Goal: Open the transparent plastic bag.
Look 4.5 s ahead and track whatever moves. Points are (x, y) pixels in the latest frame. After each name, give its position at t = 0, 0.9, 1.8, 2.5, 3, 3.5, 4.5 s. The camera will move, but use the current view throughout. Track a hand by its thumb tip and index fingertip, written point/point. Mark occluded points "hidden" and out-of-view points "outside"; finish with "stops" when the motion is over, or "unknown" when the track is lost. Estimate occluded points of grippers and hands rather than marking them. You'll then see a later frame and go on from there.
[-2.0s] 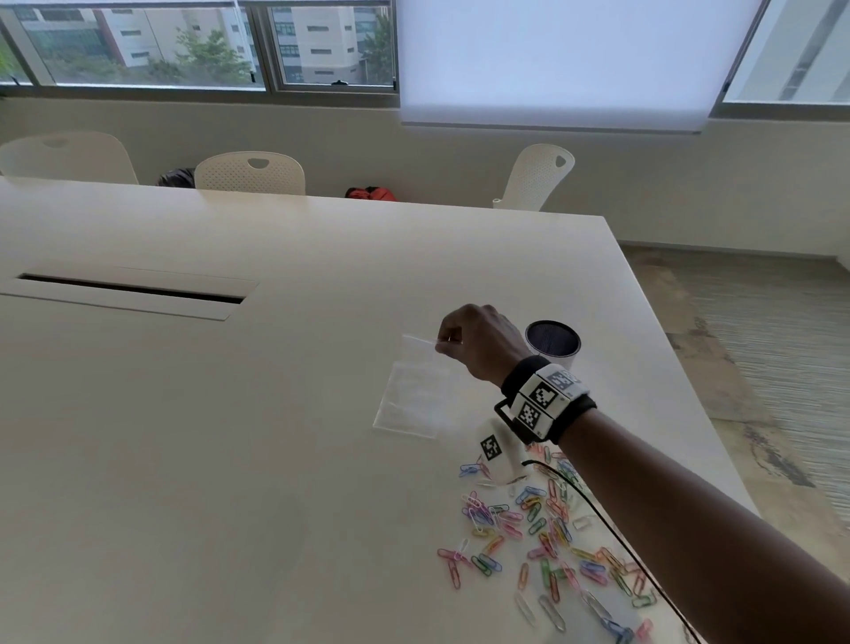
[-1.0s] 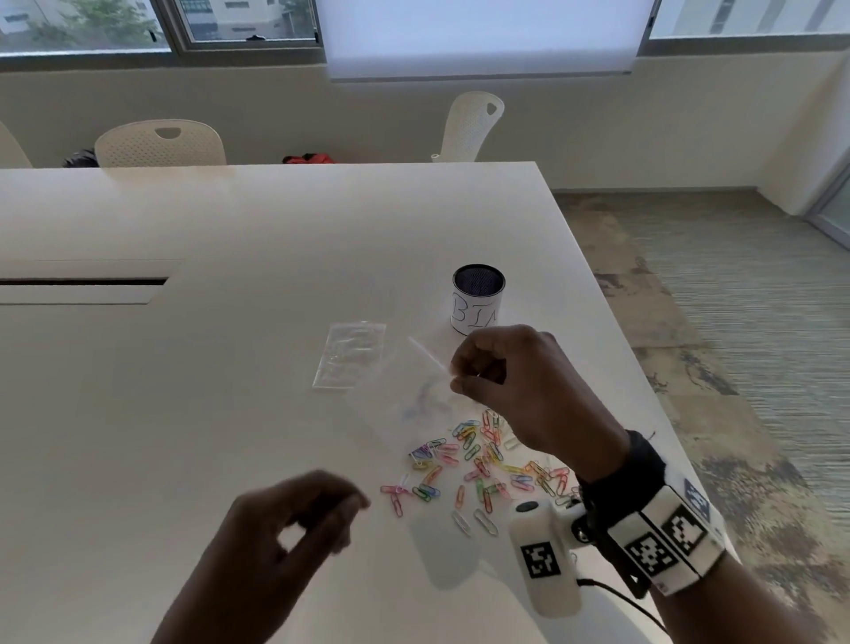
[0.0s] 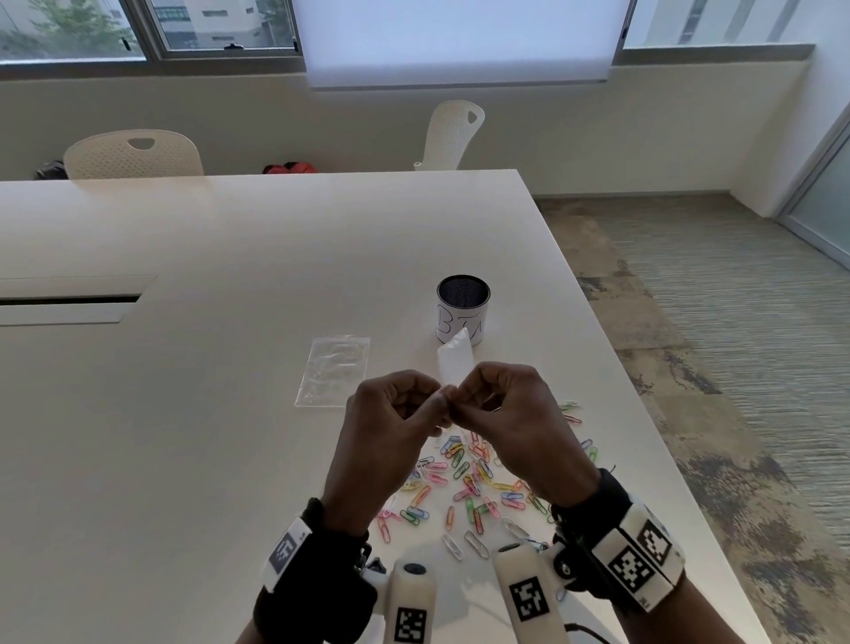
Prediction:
transparent plastic zip bag: (454, 365) (436, 377) (433, 389) (432, 374) (425, 365) (391, 414) (364, 428)
left hand: (448, 391)/(451, 397) (436, 388)/(440, 384) (428, 390)/(426, 396) (430, 391)/(423, 383) (417, 389)/(408, 377) (428, 467)/(402, 346) (401, 463)/(379, 377)
right hand: (441, 401)/(454, 405) (441, 393)/(446, 395) (445, 382)/(447, 386) (450, 395)/(463, 380) (460, 374)/(463, 373) (415, 402)/(417, 400) (370, 425)/(371, 426)

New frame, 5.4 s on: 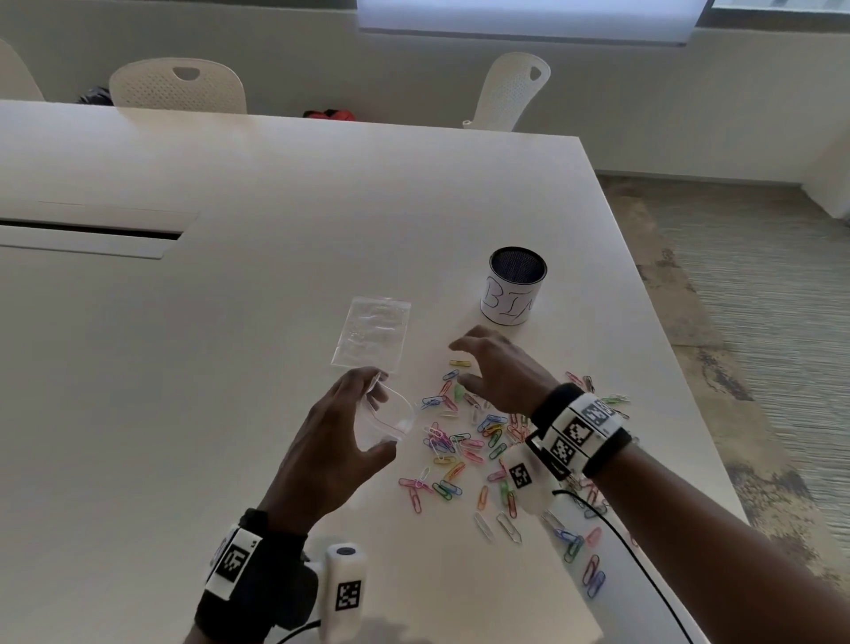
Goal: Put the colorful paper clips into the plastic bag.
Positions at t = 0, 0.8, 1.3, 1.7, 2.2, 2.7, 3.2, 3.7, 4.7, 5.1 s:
transparent plastic zip bag: (382, 414) (398, 416) (400, 418) (406, 416) (406, 414) (406, 417) (379, 415) (381, 417) (406, 417) (408, 415)
first pinch of colorful paper clips: hidden (466, 399) (475, 406) (480, 392) (424, 403) hidden hidden hidden hidden hidden
second pinch of colorful paper clips: hidden hidden hidden hidden hidden (443, 445) (443, 445) (445, 447) (473, 404) (429, 398)
left hand: (395, 445)/(387, 382) (409, 446)/(401, 381) (412, 446)/(405, 382) (424, 444)/(411, 381) (426, 439)/(416, 389) (423, 441)/(413, 393) (392, 441)/(383, 384) (391, 442)/(384, 385) (415, 443)/(411, 383) (420, 441)/(415, 385)
right hand: (455, 379)/(450, 348) (473, 431)/(450, 396) (478, 402)/(478, 412) (482, 394)/(481, 386) (423, 393)/(421, 381) (425, 392)/(413, 379) (443, 470)/(428, 407) (438, 474)/(421, 433) (476, 403)/(474, 393) (431, 387)/(429, 373)

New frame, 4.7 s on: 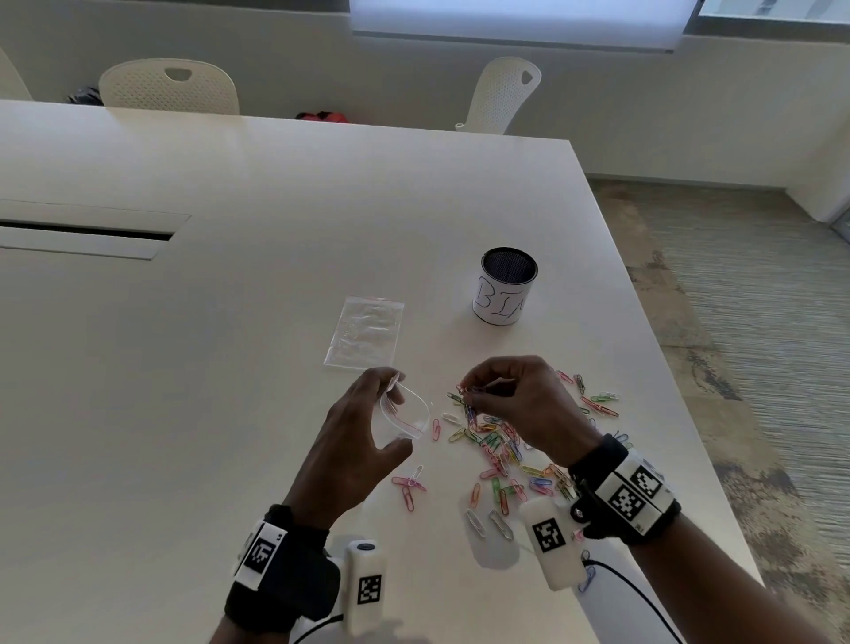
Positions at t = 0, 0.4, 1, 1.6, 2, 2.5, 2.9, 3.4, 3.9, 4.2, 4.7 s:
transparent plastic zip bag: (398, 416) (401, 414) (391, 417) (374, 423) (391, 418) (410, 410) (416, 411) (418, 414) (430, 416) (418, 422) (428, 415)
second pinch of colorful paper clips: (465, 402) (421, 396) hidden hidden hidden hidden hidden hidden hidden hidden hidden
third pinch of colorful paper clips: hidden hidden hidden hidden hidden hidden (483, 397) (490, 397) (461, 390) hidden hidden
left hand: (408, 441)/(403, 381) (413, 439)/(407, 384) (399, 439)/(394, 383) (381, 448)/(377, 388) (394, 443)/(393, 386) (412, 434)/(412, 377) (418, 435)/(416, 379) (428, 439)/(420, 379) (437, 443)/(432, 383) stops
right hand: (467, 402)/(466, 391) (423, 385)/(421, 371) (424, 395)/(419, 386) (407, 498)/(392, 489) (448, 441)/(445, 441) (474, 425)/(478, 371) (483, 400)/(473, 395) (490, 399)/(489, 399) (463, 392)/(460, 379) (427, 404)/(421, 398) (494, 411)/(485, 377)

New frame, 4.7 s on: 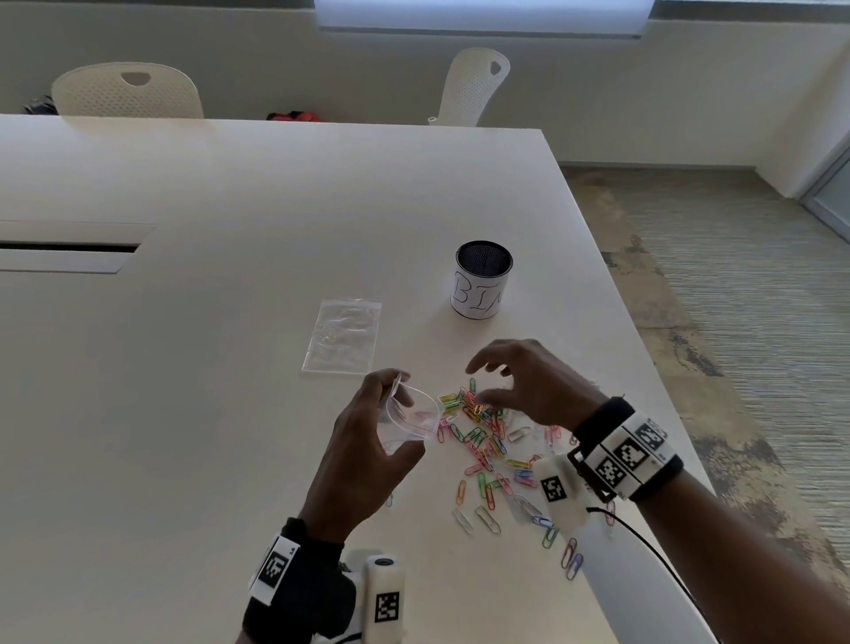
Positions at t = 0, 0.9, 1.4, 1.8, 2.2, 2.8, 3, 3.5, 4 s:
fourth pinch of colorful paper clips: hidden (474, 413) (473, 391) (425, 376) hidden hidden hidden hidden hidden
fifth pinch of colorful paper clips: hidden hidden hidden hidden hidden hidden (445, 410) (456, 413) (463, 425)
right hand: (475, 406)/(465, 373) (478, 406)/(474, 408) (480, 395)/(480, 387) (435, 389)/(436, 377) (415, 408)/(402, 397) (441, 423)/(432, 393) (425, 436)/(415, 406) (449, 432)/(439, 409) (462, 418)/(457, 420)

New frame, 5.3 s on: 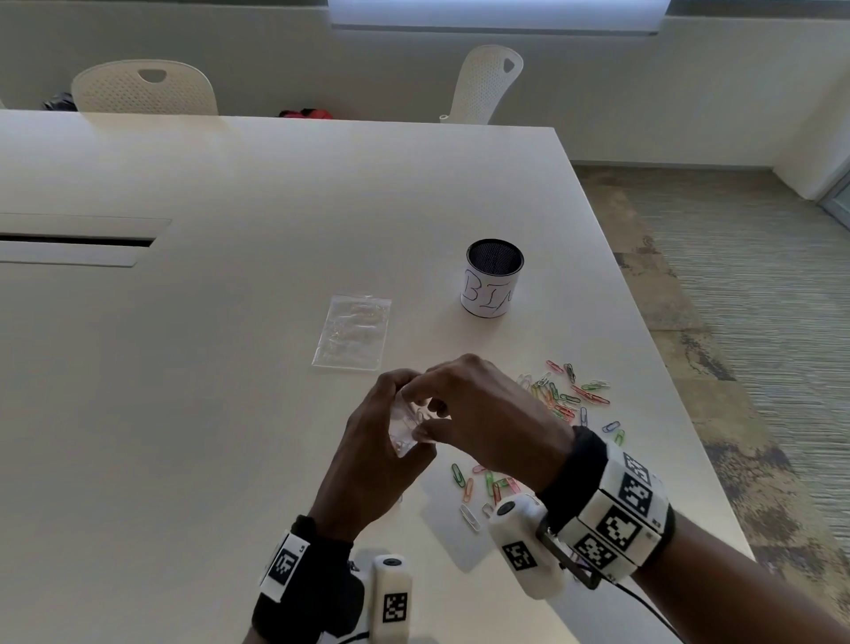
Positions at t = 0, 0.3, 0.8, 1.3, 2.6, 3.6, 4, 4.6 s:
transparent plastic zip bag: (404, 424) (400, 417) (418, 412) stops
left hand: (425, 442)/(423, 390) (427, 432)/(411, 379) (441, 434)/(422, 381) (451, 432)/(432, 379) (447, 431)/(425, 376) (434, 436)/(422, 377) stops
right hand: (414, 433)/(405, 418) (405, 422)/(398, 400) (554, 369)/(549, 352) (526, 378)/(528, 372) (517, 373)/(517, 362) (435, 393)/(426, 380) (495, 409)/(494, 368) (485, 426)/(478, 408)

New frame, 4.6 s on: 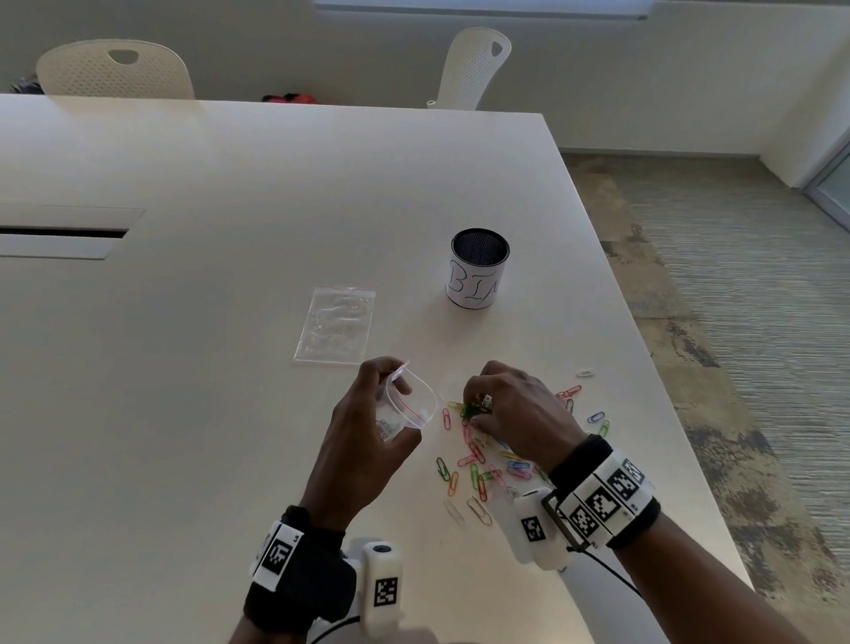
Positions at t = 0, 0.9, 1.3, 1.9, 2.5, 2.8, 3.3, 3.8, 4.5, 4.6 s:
pinch of green paper clips: (474, 409) (491, 388) (431, 381) (391, 427) hidden hidden hidden hidden hidden hidden
eighth pinch of colorful paper clips: hidden hidden hidden hidden hidden hidden (497, 412) (488, 417) (493, 406) (489, 396)
right hand: (470, 419)/(464, 401) (498, 398)/(498, 388) (438, 391)/(436, 379) (407, 386)/(397, 380) (460, 408)/(455, 390) (439, 429)/(438, 421) (480, 447)/(477, 386) (486, 410)/(476, 411) (494, 401)/(495, 393) (493, 396)/(494, 389)

